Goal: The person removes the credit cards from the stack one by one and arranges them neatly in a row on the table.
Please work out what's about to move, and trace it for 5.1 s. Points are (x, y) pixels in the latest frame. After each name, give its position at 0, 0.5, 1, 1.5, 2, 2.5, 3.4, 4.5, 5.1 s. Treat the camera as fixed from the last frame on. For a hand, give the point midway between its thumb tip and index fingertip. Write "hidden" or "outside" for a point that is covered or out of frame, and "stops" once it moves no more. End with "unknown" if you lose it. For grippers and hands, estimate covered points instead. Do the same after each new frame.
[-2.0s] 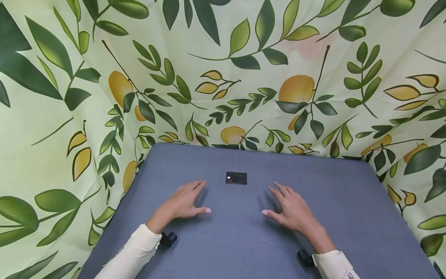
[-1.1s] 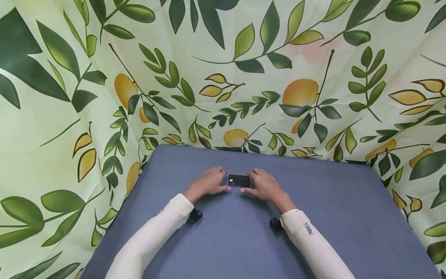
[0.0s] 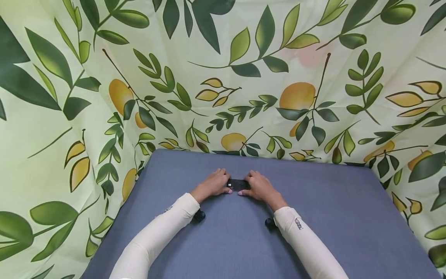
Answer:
black credit card: (238, 185) (238, 185) (238, 185) (238, 185) (239, 185) (238, 185) (237, 189) (236, 195) (234, 197)
left hand: (233, 186) (233, 187) (233, 188) (234, 187) (235, 187) (235, 186) (233, 191) (232, 198) (229, 200)
right hand: (244, 188) (244, 188) (243, 188) (243, 188) (244, 187) (245, 189) (244, 192) (244, 197) (241, 199)

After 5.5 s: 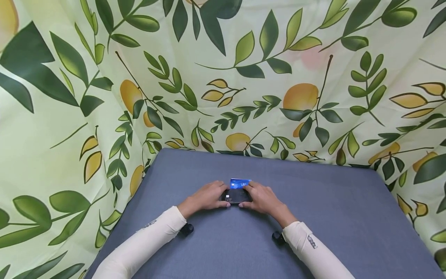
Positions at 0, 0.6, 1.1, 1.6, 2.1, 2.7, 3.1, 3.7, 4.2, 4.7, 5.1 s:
black credit card: (236, 196) (233, 198) (231, 199) (229, 201) (226, 202) (223, 204) (222, 203) (219, 204) (217, 204) stops
left hand: (232, 199) (228, 201) (226, 201) (223, 202) (221, 204) (218, 205) (216, 205) (213, 205) (212, 206) stops
right hand: (244, 198) (242, 201) (240, 202) (238, 204) (235, 205) (233, 207) (231, 206) (229, 207) (226, 207) (224, 206) (223, 207)

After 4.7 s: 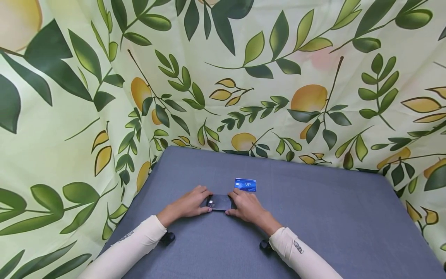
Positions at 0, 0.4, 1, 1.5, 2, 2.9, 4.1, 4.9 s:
black credit card: (220, 202) (219, 203) (218, 204) (216, 204) (214, 203) (211, 203) stops
left hand: (214, 204) (213, 204) (212, 205) (210, 204) (209, 204) (205, 204) stops
right hand: (228, 205) (227, 206) (226, 207) (224, 207) (223, 207) (219, 207) stops

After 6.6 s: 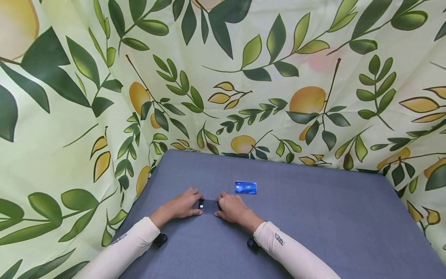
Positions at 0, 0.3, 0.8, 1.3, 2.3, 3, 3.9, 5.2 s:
left hand: (204, 209) (205, 209) (205, 209) (205, 209) (213, 203) (226, 198) (236, 189) (240, 190)
right hand: (218, 211) (219, 211) (218, 211) (219, 211) (234, 203) (246, 200) (254, 191) (253, 191)

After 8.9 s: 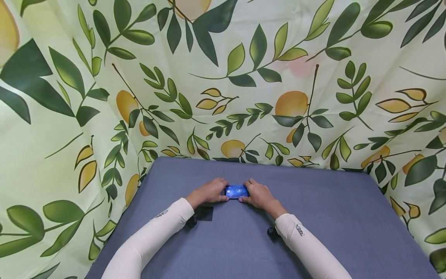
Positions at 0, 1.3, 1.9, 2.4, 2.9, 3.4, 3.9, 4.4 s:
blue VIP credit card: (236, 192) (235, 195) (234, 197) (234, 199) (232, 200) (232, 202) (232, 204) (230, 206)
left hand: (231, 194) (229, 197) (228, 199) (228, 200) (227, 202) (227, 204) (226, 207) (225, 209)
right hand: (243, 194) (242, 197) (241, 200) (241, 202) (240, 203) (240, 205) (239, 206) (237, 208)

